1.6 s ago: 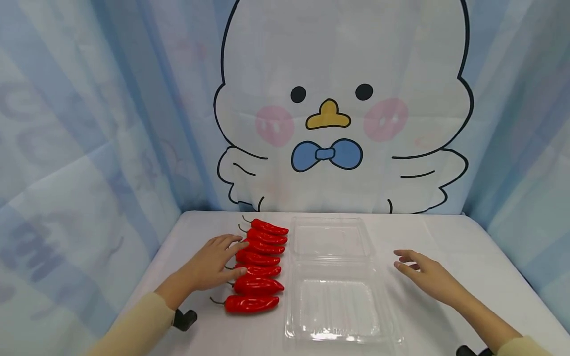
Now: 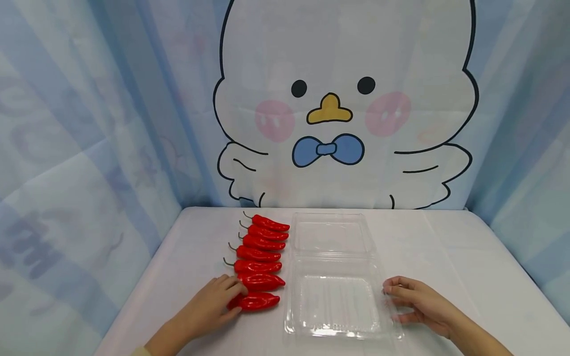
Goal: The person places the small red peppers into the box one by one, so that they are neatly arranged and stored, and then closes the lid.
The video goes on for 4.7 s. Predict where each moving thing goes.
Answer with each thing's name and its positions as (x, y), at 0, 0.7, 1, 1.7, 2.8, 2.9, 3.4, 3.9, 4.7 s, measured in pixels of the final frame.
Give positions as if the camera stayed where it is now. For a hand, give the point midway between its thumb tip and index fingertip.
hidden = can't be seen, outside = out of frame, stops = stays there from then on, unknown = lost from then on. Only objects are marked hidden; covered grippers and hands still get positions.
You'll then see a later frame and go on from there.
red chili pepper: (252, 302) (250, 305) (250, 304) (255, 296) (286, 296) (290, 296) (306, 301) (316, 307) (338, 314)
left hand: (247, 303) (245, 310) (244, 310) (248, 301) (276, 299) (279, 300) (293, 305) (304, 308) (327, 313)

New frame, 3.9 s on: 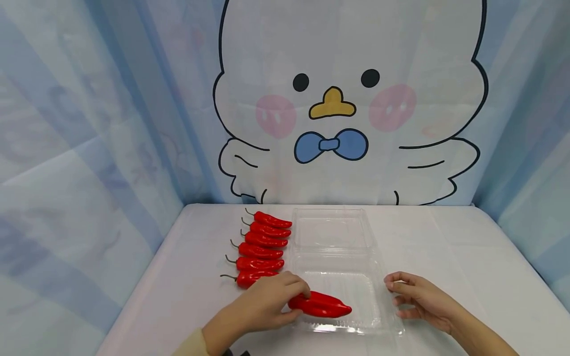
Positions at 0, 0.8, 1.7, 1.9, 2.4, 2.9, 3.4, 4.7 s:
red chili pepper: (319, 305) (341, 312) (350, 315) stops
left hand: (306, 306) (330, 311) (339, 314) (341, 314) (341, 313) (334, 310) (323, 300) (270, 282)

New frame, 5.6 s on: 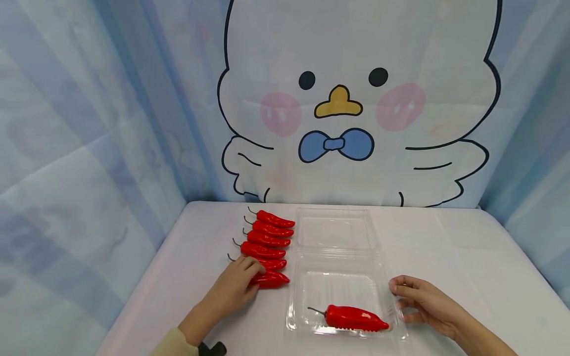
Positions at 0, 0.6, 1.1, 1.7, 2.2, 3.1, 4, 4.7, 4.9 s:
red chili pepper: (265, 280) (265, 280) (267, 280) (268, 275) (268, 270) (270, 268) (286, 267) (306, 271) (312, 273)
left hand: (265, 279) (264, 279) (264, 281) (265, 277) (264, 271) (266, 270) (282, 270) (300, 274) (306, 276)

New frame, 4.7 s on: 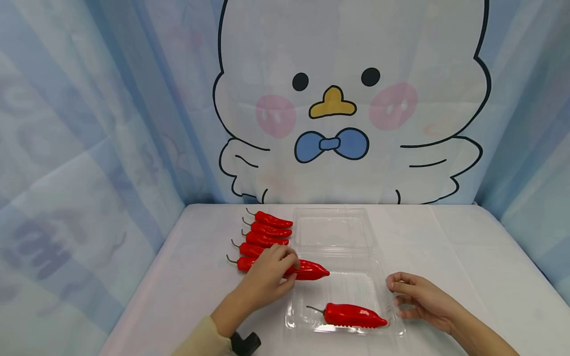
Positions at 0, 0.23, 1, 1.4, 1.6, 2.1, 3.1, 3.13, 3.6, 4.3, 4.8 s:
red chili pepper: (304, 270) (309, 272) (330, 280) (336, 287) (339, 289) (348, 296) (359, 298) (359, 298) (357, 298) (352, 295) (351, 295)
left hand: (298, 273) (304, 275) (323, 280) (330, 284) (335, 286) (343, 291) (354, 299) (353, 299) (350, 299) (333, 291) (318, 288)

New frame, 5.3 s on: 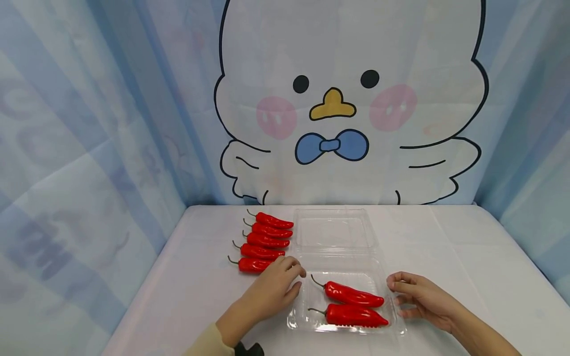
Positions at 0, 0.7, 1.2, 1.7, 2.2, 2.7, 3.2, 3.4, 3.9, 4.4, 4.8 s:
red chili pepper: (257, 265) (257, 265) (257, 265) (267, 265) (264, 270) (264, 272) (265, 270) (267, 268) (270, 267) stops
left hand: (304, 281) (292, 276) (278, 269) (266, 266) (263, 272) (263, 275) (265, 273) (266, 271) (269, 268) stops

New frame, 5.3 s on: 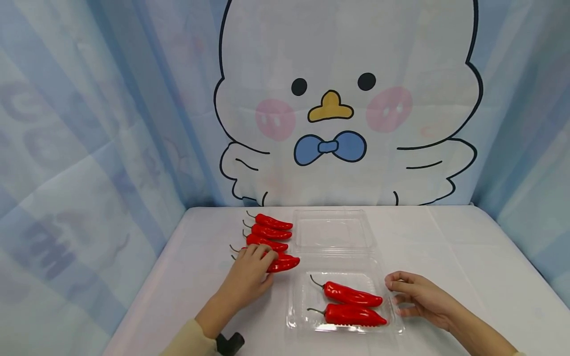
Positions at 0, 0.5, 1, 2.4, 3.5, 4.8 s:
red chili pepper: (277, 263) (289, 261) (303, 264) (333, 274) (347, 278) (345, 278)
left hand: (277, 267) (289, 264) (302, 265) (330, 274) (337, 281) (290, 263)

